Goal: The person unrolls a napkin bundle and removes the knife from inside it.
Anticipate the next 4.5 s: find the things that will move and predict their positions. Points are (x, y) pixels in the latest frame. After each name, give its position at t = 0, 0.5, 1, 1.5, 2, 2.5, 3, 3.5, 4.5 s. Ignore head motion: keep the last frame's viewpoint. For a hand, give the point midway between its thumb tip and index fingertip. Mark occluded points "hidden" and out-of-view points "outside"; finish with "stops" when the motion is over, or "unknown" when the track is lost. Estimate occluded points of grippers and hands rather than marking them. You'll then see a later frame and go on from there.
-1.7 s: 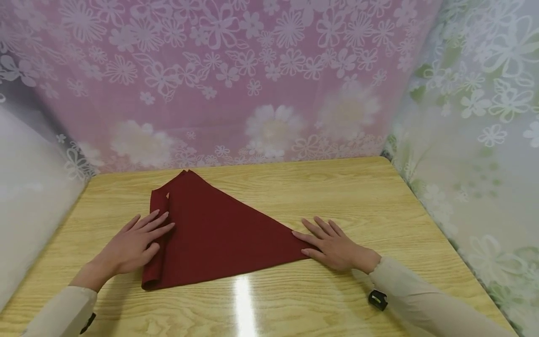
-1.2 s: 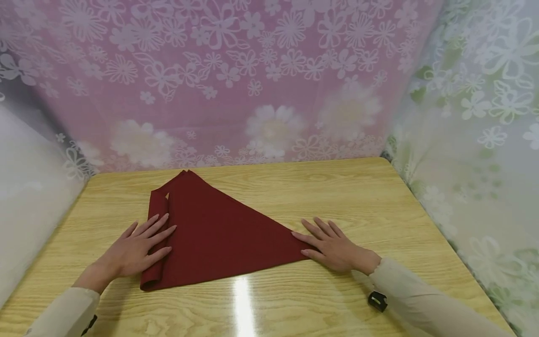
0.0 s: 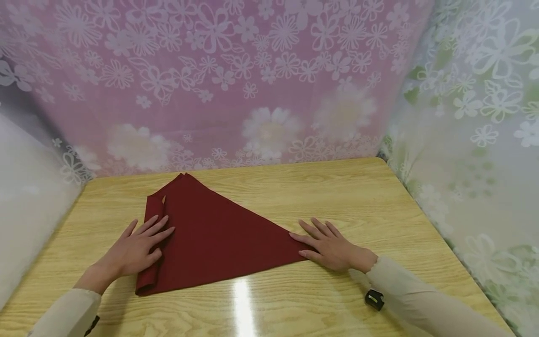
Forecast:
dark red cloth napkin: (211, 240) (208, 240) (205, 240) (204, 240) (204, 241) (204, 241) (203, 241) stops
gold table knife: (163, 200) (154, 204) (144, 208) (144, 209) (144, 210) (143, 211) (141, 211) (130, 217) (129, 216)
left hand: (176, 236) (168, 237) (160, 240) (158, 243) (157, 243) (158, 242) (153, 241) (142, 241) (144, 242)

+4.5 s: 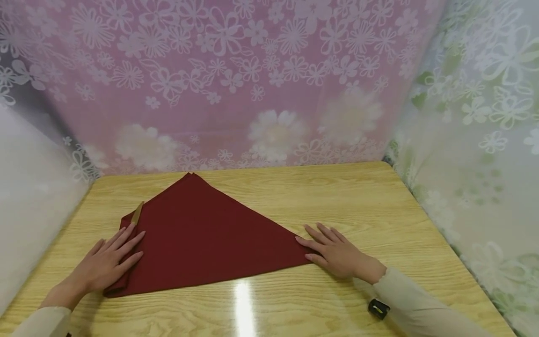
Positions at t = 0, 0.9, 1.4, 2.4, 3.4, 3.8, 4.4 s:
dark red cloth napkin: (205, 241) (224, 232) (239, 227) (255, 223) stops
gold table knife: (136, 215) (160, 206) (172, 203) (195, 198) (194, 199) (191, 200) (183, 201)
left hand: (150, 241) (173, 232) unknown
right hand: (308, 247) (326, 246) (342, 243) (359, 235) stops

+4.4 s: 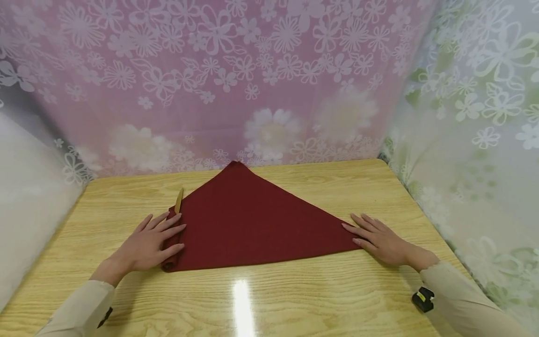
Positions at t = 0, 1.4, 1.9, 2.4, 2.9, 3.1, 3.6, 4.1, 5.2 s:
gold table knife: (179, 202) (168, 206) (167, 206) (166, 208) (164, 208) (164, 208) (159, 210) (154, 212) (153, 212)
left hand: (191, 235) (188, 234) (181, 233) (177, 233) unknown

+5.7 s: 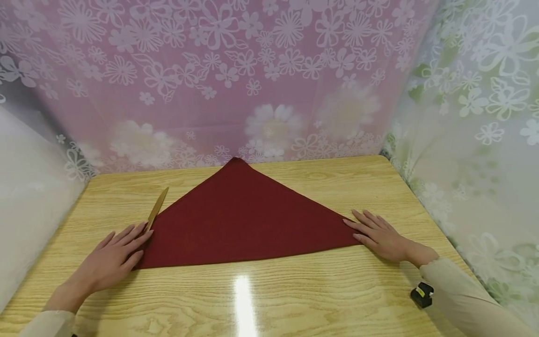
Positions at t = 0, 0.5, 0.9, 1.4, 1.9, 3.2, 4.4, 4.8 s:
left hand: (157, 241) (148, 241) (156, 246) (147, 245) (144, 246) (133, 255) (111, 263) (113, 262)

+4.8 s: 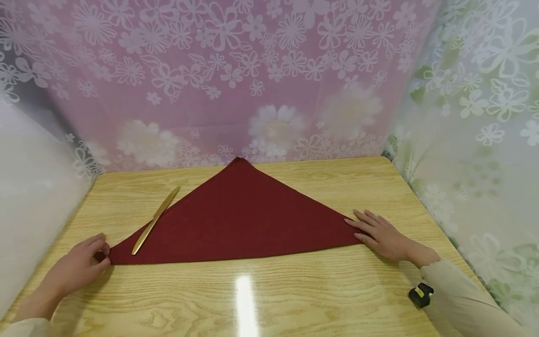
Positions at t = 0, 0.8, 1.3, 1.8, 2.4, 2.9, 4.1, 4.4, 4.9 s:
left hand: (119, 257) (136, 235) (145, 227) (151, 225) (158, 227) (157, 230) (155, 236) (156, 232) (153, 230)

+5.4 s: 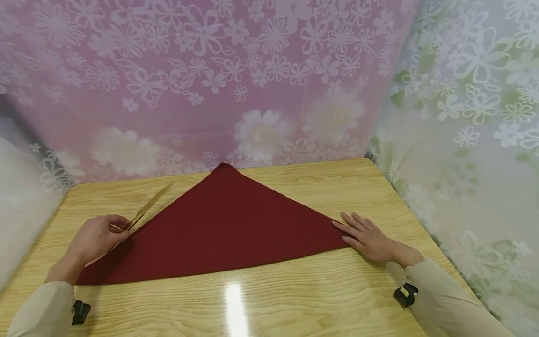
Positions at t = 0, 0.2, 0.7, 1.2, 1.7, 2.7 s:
gold table knife: (135, 220) (137, 216) (143, 211) (144, 213) (144, 213) (145, 218)
left hand: (138, 230) (142, 224) (145, 220) (141, 222) (142, 221) (144, 227)

